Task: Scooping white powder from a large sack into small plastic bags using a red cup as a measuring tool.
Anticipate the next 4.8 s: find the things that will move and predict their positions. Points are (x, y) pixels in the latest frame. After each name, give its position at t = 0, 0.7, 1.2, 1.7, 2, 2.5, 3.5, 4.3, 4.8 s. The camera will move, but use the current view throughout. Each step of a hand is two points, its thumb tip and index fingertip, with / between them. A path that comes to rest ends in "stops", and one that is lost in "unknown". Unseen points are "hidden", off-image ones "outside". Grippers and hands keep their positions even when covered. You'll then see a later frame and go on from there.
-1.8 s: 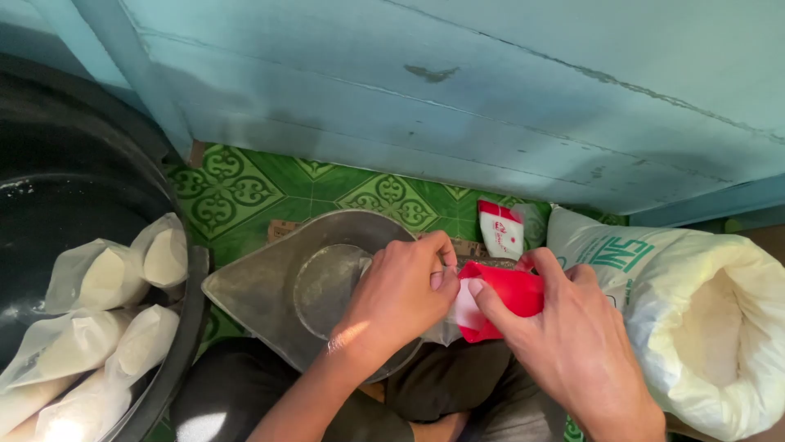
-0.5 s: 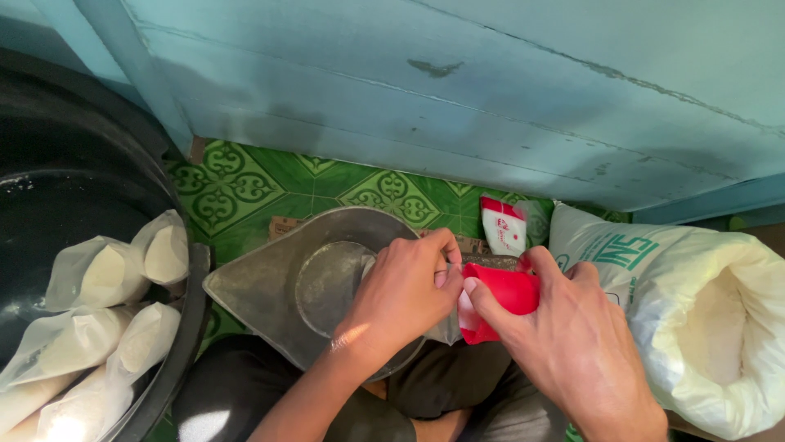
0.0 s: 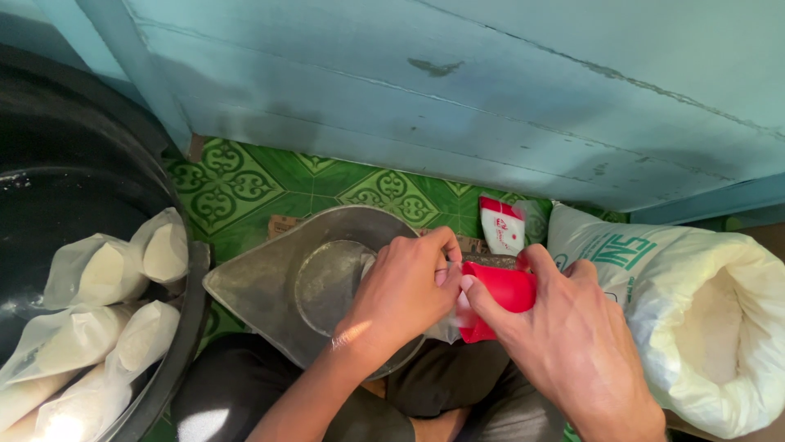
red plastic cup: (498, 297) (496, 296) (494, 295) (490, 294) (489, 293) (490, 293) (527, 301) (498, 292) (494, 292)
right hand: (474, 294)/(528, 278) (471, 294)/(526, 283) (469, 292)/(526, 279) (466, 290)/(524, 280) (458, 287)/(525, 279) (456, 288)/(524, 278) (537, 298)/(552, 271) (464, 296)/(531, 258) (459, 296)/(529, 268)

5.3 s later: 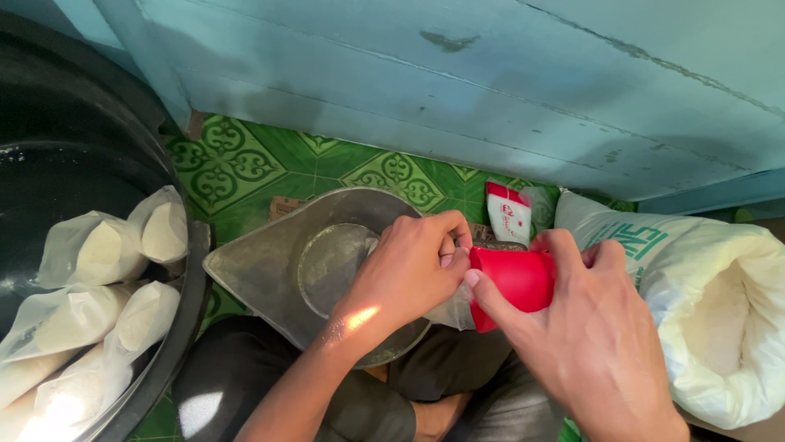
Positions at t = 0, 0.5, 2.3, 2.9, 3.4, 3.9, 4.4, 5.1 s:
red plastic cup: (512, 284) (529, 301) (548, 372) (539, 389) (534, 385) (535, 386) (536, 384) (542, 358)
small clear plastic bag of white powder: (449, 308) (452, 304) (404, 280) (422, 282) (354, 277) (349, 276) (407, 279) (412, 283)
left hand: (457, 260)/(457, 256) (453, 260)/(455, 259) outside (444, 326)/(450, 287) (362, 315)/(383, 275) (363, 306)/(376, 274) (436, 313)/(451, 269) (466, 368)/(477, 325)
right hand: (476, 286)/(549, 257) (552, 290)/(548, 273) (586, 365)/(546, 343) (574, 380)/(536, 361) (570, 379)/(533, 360) (570, 380)/(534, 360) (574, 378)/(537, 358) (580, 360)/(557, 321)

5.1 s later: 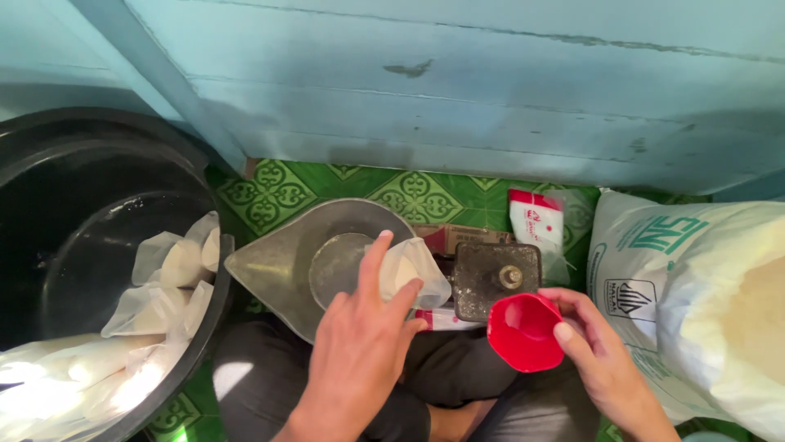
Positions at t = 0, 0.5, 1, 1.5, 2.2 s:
red plastic cup: (526, 331) (483, 271) (427, 250) (418, 252) (482, 264)
left hand: (413, 326)/(414, 285) (407, 326)/(404, 316) (298, 374)/(293, 368) (277, 369)/(275, 364) (279, 369)/(277, 364)
right hand: (560, 330)/(544, 296) (482, 303)/(504, 235) (411, 295)/(438, 220) (399, 299)/(422, 228) (511, 273)/(512, 223)

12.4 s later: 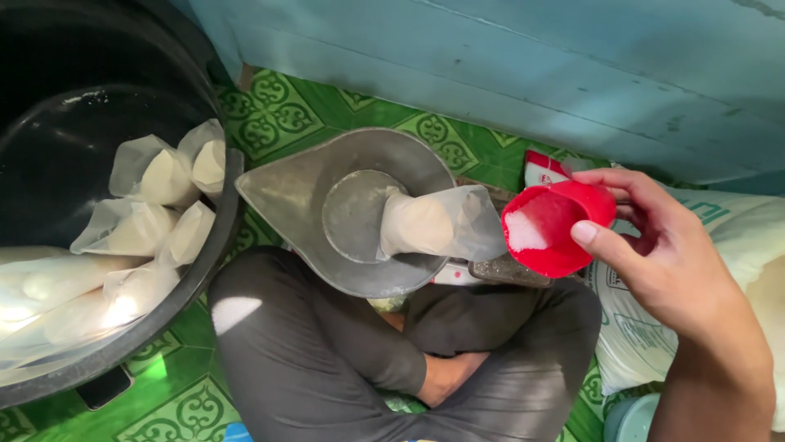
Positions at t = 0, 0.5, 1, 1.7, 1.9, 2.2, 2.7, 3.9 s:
red plastic cup: (556, 227) (547, 216) (540, 208) (530, 199) (529, 195) (526, 198) stops
right hand: (582, 234)/(578, 184) (563, 228)/(571, 172) (542, 227)/(561, 167) (504, 226)/(542, 160) (500, 224)/(542, 157) (497, 226)/(538, 161) (491, 224)/(535, 160) (492, 231)/(532, 162)

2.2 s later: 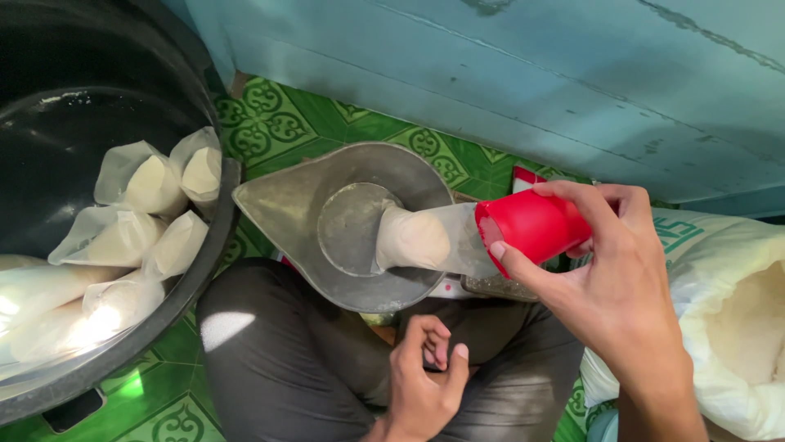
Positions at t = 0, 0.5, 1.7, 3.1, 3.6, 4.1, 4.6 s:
left hand: (460, 351)/(449, 337) (447, 379)/(439, 366) stops
right hand: (502, 255)/(543, 191) (496, 252)/(540, 189) (497, 260)/(537, 191) (492, 260)/(530, 186) (493, 261)/(533, 187) (486, 259)/(528, 186) (502, 254)/(545, 189)

